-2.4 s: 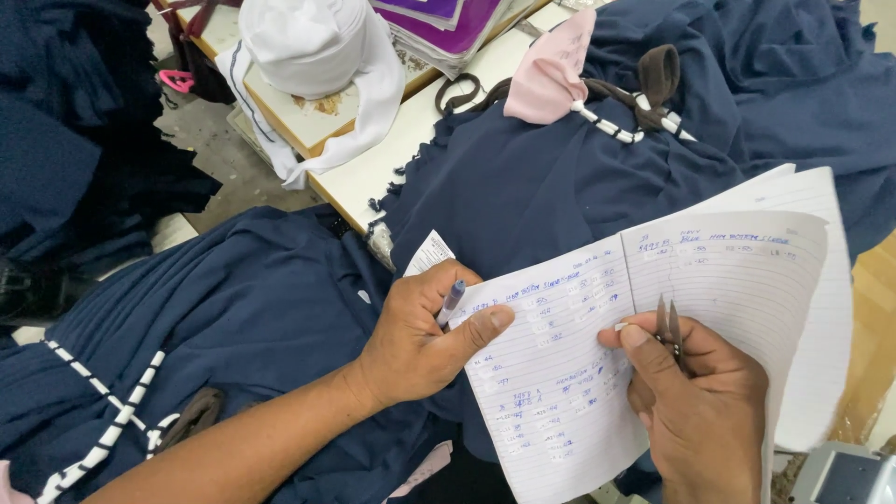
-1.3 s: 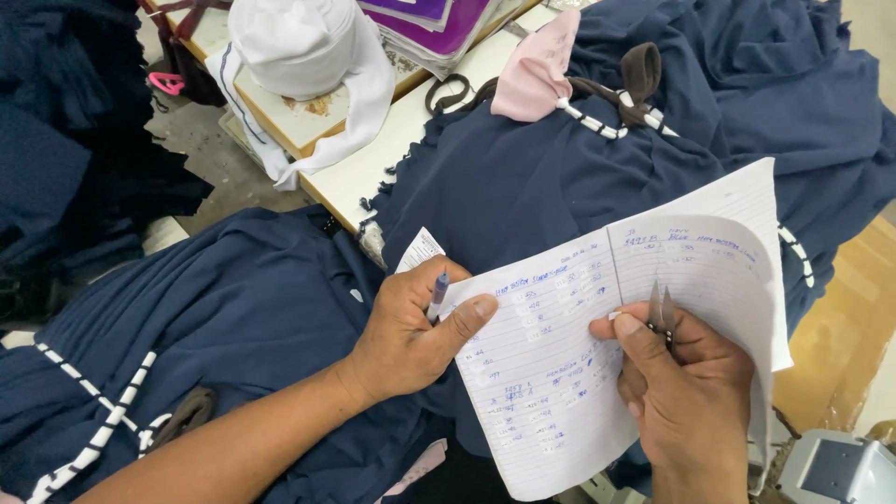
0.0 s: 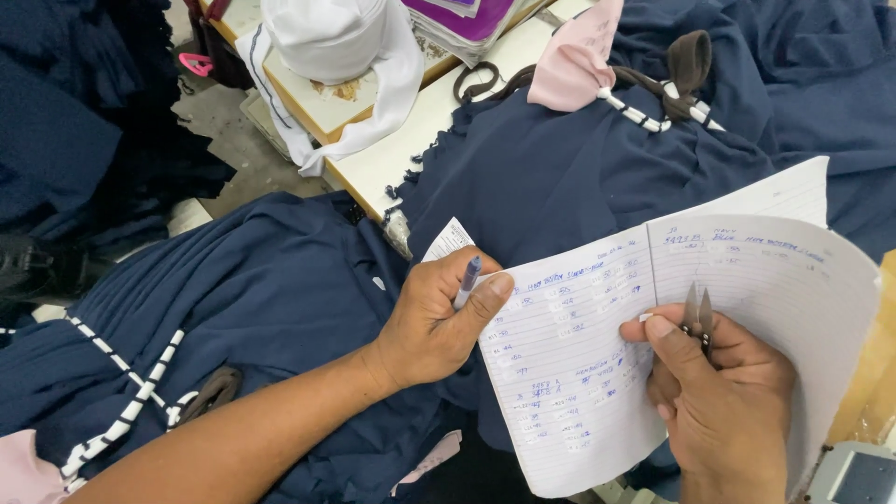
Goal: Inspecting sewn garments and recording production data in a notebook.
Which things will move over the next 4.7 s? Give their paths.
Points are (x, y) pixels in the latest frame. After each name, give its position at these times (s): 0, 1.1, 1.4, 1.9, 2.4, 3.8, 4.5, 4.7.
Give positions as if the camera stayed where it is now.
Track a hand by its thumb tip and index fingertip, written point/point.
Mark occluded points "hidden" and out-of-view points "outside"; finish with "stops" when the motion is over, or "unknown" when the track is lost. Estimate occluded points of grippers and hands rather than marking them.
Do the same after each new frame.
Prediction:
metal thread snips: (697, 325) (698, 325) (698, 325) (699, 325) (680, 336) (665, 331) stops
tiny white sticker: (645, 318) (644, 318) (645, 316) (646, 316) (623, 329) (613, 325) stops
right hand: (658, 318)/(648, 319) (658, 320)/(648, 320) (657, 317)/(651, 318) (658, 316)/(652, 318) (633, 330)/(638, 332) (632, 332)/(624, 319) stops

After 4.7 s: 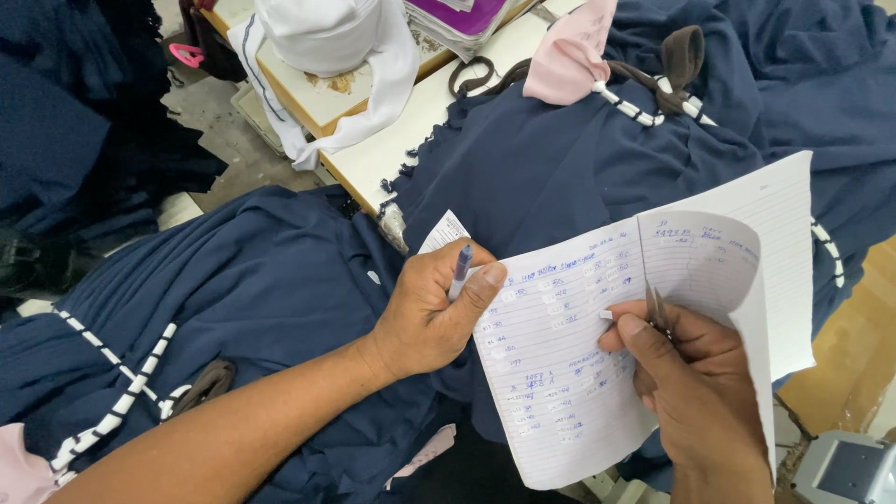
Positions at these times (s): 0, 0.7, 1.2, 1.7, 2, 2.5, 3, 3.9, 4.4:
open lined notebook: (641, 319) (643, 318) (645, 317) (645, 318) (648, 317) (660, 318) (661, 318) (667, 328) (668, 325)
metal thread snips: (659, 322) (658, 320) (656, 321) (656, 321) (660, 320) (676, 320) (683, 316) (731, 306) (729, 306)
tiny white sticker: (606, 314) (605, 315) (605, 319) (605, 319) (608, 321) (619, 317) (625, 316) (672, 303) (672, 305)
right hand: (630, 320)/(615, 311) (627, 320)/(612, 311) (626, 323)/(617, 308) (627, 325)/(616, 312) (636, 327)/(621, 315) (646, 319)/(631, 310) (652, 322)/(633, 308) (688, 302)/(682, 312) (687, 306)/(680, 316)

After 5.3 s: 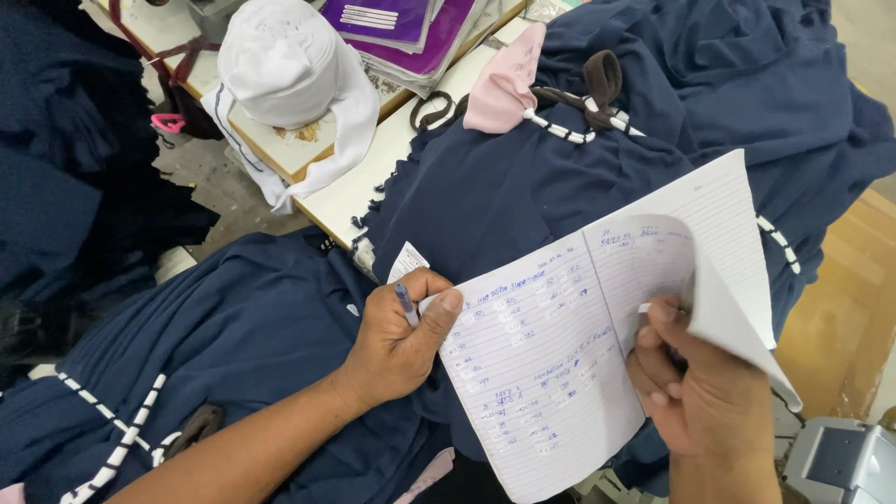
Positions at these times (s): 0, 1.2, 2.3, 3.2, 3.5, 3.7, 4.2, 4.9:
metal thread snips: (682, 316) (741, 292) (739, 292) (739, 293) (739, 293) (740, 294) (738, 296) (727, 305)
tiny white sticker: (644, 308) (696, 280) (694, 281) (692, 283) (691, 282) (691, 282) (687, 283) (668, 294)
right hand: (657, 309)/(655, 314) (706, 285)/(699, 294) (705, 287)/(698, 300) (703, 290)/(696, 298) (703, 289)/(694, 297) (704, 288)/(696, 298) (699, 289)/(691, 298) (681, 290)/(651, 293)

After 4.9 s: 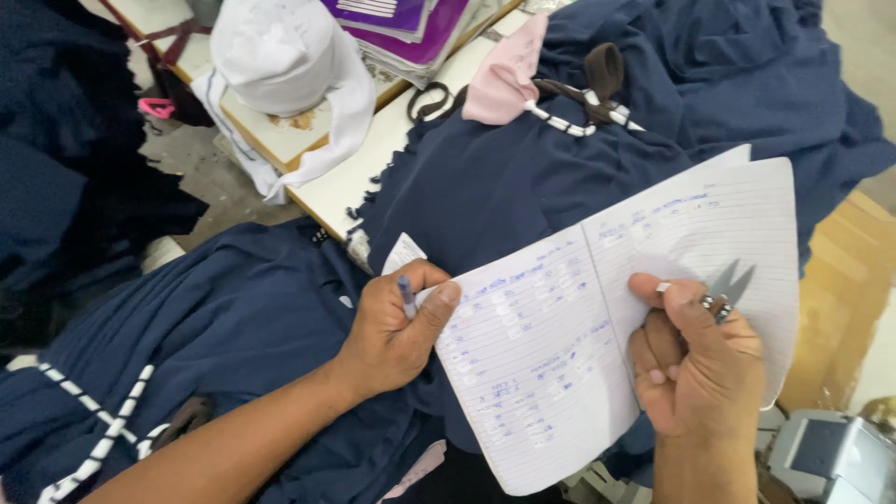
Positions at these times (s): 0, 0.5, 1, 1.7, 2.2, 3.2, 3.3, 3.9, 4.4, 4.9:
open lined notebook: (612, 322) (613, 318) (611, 319) (611, 321) (611, 317) (612, 319) (612, 319) (589, 327) stops
metal thread snips: (721, 298) (720, 299) (720, 299) (721, 299) (720, 299) (720, 298) (719, 298) (652, 325) (645, 324) (640, 325)
tiny white sticker: (664, 287) (662, 287) (660, 288) (661, 287) (660, 287) (660, 288) (660, 287) (586, 319) (581, 321) (576, 320)
right hand: (676, 284)/(647, 286) (681, 288)/(652, 290) (679, 290)/(663, 296) (679, 289)/(653, 290) (679, 289)/(653, 292) (678, 289)/(653, 290) (679, 288)/(658, 295) (600, 321)/(592, 319) (600, 321)/(590, 323) (589, 321)/(583, 315)

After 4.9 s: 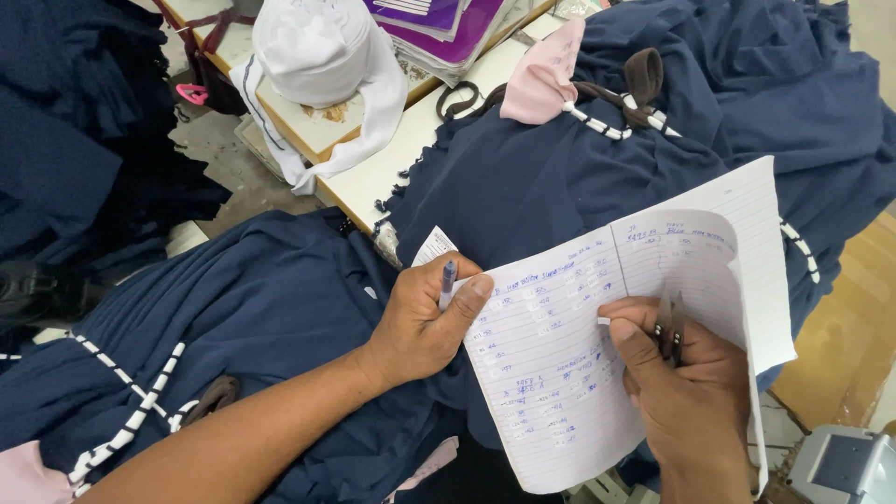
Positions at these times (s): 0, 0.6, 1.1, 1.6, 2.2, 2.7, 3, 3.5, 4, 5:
metal thread snips: (669, 328) (646, 333) (644, 332) (645, 333) (644, 333) (646, 332) (646, 333) (653, 330) (662, 329) (663, 330)
right hand: (617, 321)/(611, 315) (601, 328)/(598, 327) (599, 326)/(593, 323) (599, 326)/(594, 322) (598, 327)/(596, 319) (601, 327)/(597, 322) (600, 327)/(597, 316) (606, 324)/(600, 327) (620, 323)/(610, 323) (606, 333)/(612, 328)

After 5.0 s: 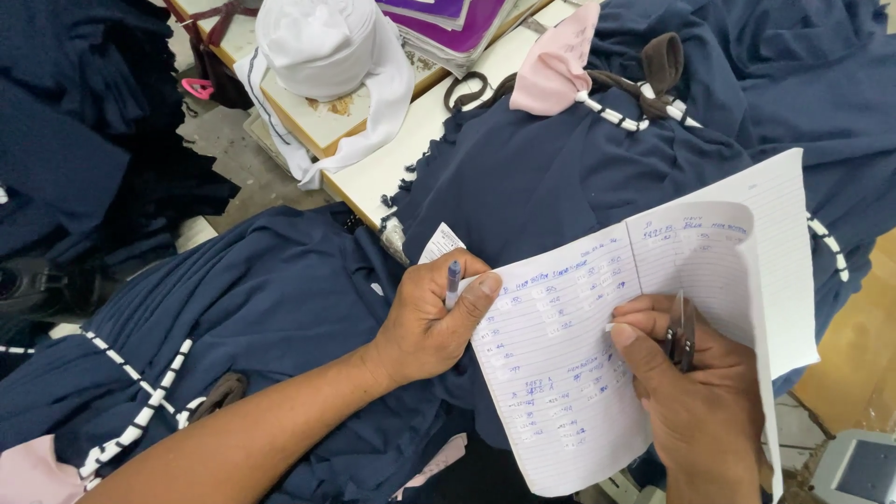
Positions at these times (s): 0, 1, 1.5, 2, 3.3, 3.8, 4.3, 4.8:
metal thread snips: (680, 332) (658, 332) (650, 331) (646, 331) (640, 328) (658, 312) (629, 346) (620, 335)
tiny white sticker: (609, 328) (596, 321) (590, 317) (588, 315) hidden hidden hidden hidden
right hand: (619, 333)/(625, 329) (606, 325)/(604, 322) (599, 324)/(597, 321) (598, 321)/(600, 320) (586, 317)/(608, 311) (610, 305)/(627, 316) (585, 339)/(599, 298) (579, 327)/(586, 309)

